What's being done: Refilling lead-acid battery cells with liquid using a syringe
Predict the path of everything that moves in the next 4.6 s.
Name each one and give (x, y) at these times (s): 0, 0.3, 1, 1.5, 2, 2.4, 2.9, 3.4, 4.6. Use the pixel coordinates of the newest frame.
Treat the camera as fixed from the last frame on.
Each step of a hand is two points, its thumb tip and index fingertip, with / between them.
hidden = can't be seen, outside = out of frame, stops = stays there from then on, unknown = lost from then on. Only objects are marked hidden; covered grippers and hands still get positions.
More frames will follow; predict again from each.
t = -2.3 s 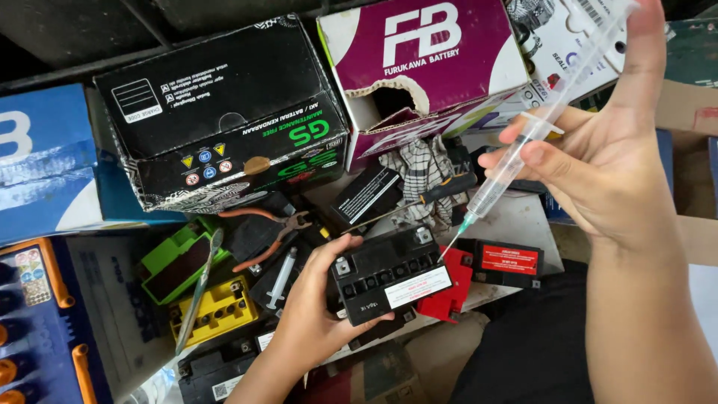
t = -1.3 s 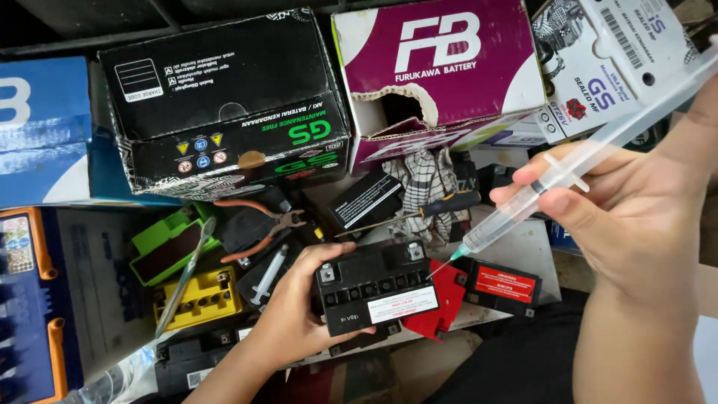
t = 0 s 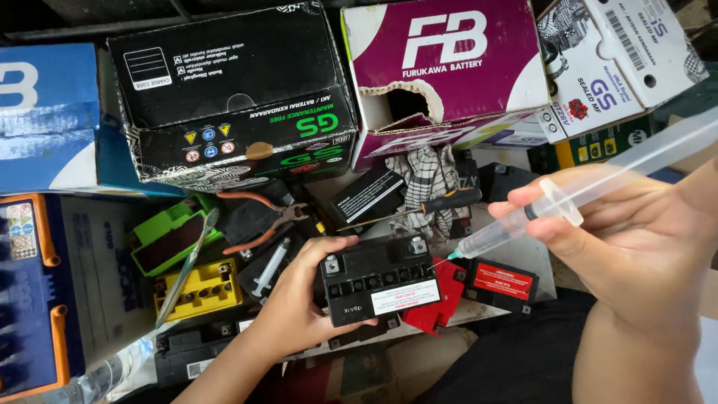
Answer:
large clear plastic syringe with needle: (558, 202) (558, 205) (557, 209) (558, 212) (557, 214) (557, 216) stops
right hand: (535, 229)/(545, 201) (542, 232)/(567, 189) (543, 233)/(560, 206) (542, 236)/(555, 209) (542, 237)/(569, 195) (542, 240)/(565, 201) (542, 243)/(565, 202) (539, 243)/(561, 205) (537, 244)/(541, 209)

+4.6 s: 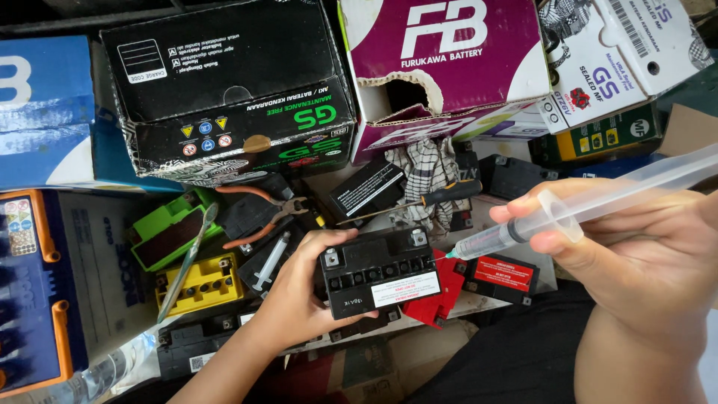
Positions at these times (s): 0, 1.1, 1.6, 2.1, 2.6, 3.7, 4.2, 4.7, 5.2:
large clear plastic syringe with needle: (558, 213) (556, 213) (556, 214) (555, 214) (555, 214) (554, 215) (547, 220) stops
right hand: (539, 237)/(543, 201) (539, 237)/(544, 203) (539, 238)/(554, 193) (545, 236)/(684, 127) (546, 237)/(680, 141) (541, 238)/(678, 144) (533, 242)/(660, 153) (531, 241)/(648, 144) (538, 234)/(646, 140)

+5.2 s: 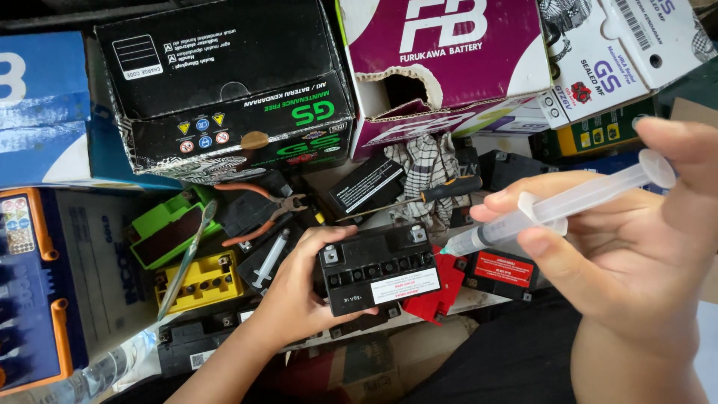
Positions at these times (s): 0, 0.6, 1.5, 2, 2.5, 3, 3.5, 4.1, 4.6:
large clear plastic syringe with needle: (541, 213) (507, 218) (558, 250) (560, 251) (560, 258) (561, 259) (567, 251) (565, 238) (552, 194)
left hand: (371, 312)/(348, 230) (372, 311)/(345, 230) (365, 320)/(343, 229) (366, 321)/(344, 230) (366, 323)/(343, 230) (366, 322)/(343, 230) (386, 260)/(408, 230) (454, 261)/(476, 244) (453, 239)/(488, 219)
right hand: (537, 231)/(645, 134) (548, 214)/(498, 180) (660, 250)/(561, 257) (668, 253)/(561, 269) (677, 268)/(568, 283) (676, 263)/(571, 283) (688, 256)/(551, 277) (686, 241)/(551, 253) (648, 168)/(543, 174)

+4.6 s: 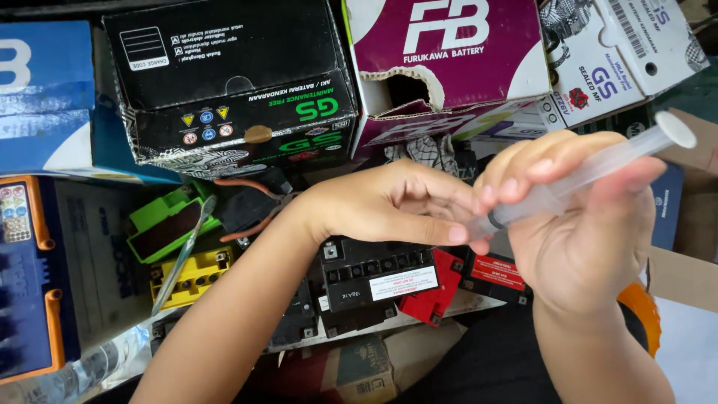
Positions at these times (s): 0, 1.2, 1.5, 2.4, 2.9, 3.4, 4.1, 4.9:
large clear plastic syringe with needle: (552, 195) (546, 165) (547, 166) (549, 167) (547, 168) (548, 172) (560, 189) (545, 187)
left hand: (454, 239)/(489, 220) (469, 225)/(494, 219) (469, 224)/(494, 220) (467, 224)/(493, 220) (464, 225)/(490, 220) (463, 229)/(490, 226) (470, 237)/(497, 232) (463, 239)/(489, 231)
right hand: (646, 171)/(544, 176) (648, 116)/(591, 94) (650, 119)/(595, 92) (666, 118)/(610, 85) (670, 117)/(613, 84) (678, 116)/(612, 87) outside/(653, 108) (682, 142)/(619, 107)

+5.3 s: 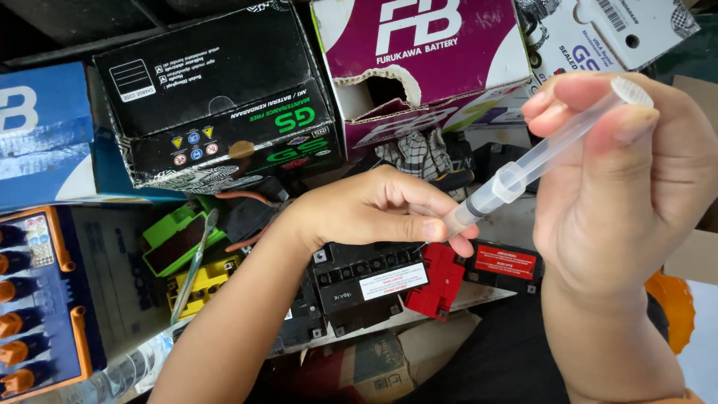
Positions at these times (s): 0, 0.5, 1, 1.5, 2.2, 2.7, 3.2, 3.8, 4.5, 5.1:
large clear plastic syringe with needle: (510, 182) (510, 186) (510, 190) (514, 195) (519, 192) (525, 197) (527, 201) (519, 193) (518, 190) (524, 190)
right hand: (627, 125)/(581, 94) (634, 131)/(592, 94) (642, 135)/(603, 97) (636, 144)/(598, 105) (632, 138)/(597, 94) (627, 146)/(593, 101) (623, 149)/(591, 102) (618, 139)/(586, 93) (617, 132)/(588, 81) (636, 129)/(606, 72)

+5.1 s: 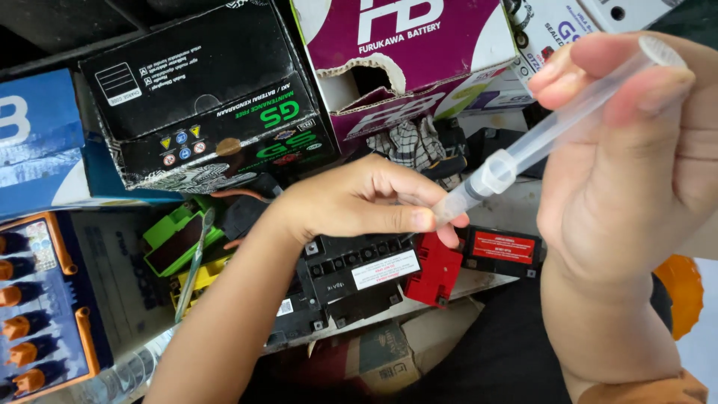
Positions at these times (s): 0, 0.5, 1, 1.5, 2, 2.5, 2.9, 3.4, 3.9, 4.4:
large clear plastic syringe with needle: (501, 171) (626, 222) outside outside outside outside outside (709, 347) (716, 347) outside
left hand: (429, 223)/(457, 217) (476, 272)/(510, 255) outside outside outside outside outside outside outside outside
right hand: (602, 99)/(573, 44) (600, 268)/(649, 133) outside/(664, 394) outside (656, 383)/(693, 356) (677, 378)/(717, 344) (661, 352)/(693, 328) (647, 341)/(675, 322) (659, 339)/(675, 322) (657, 332)/(671, 316)

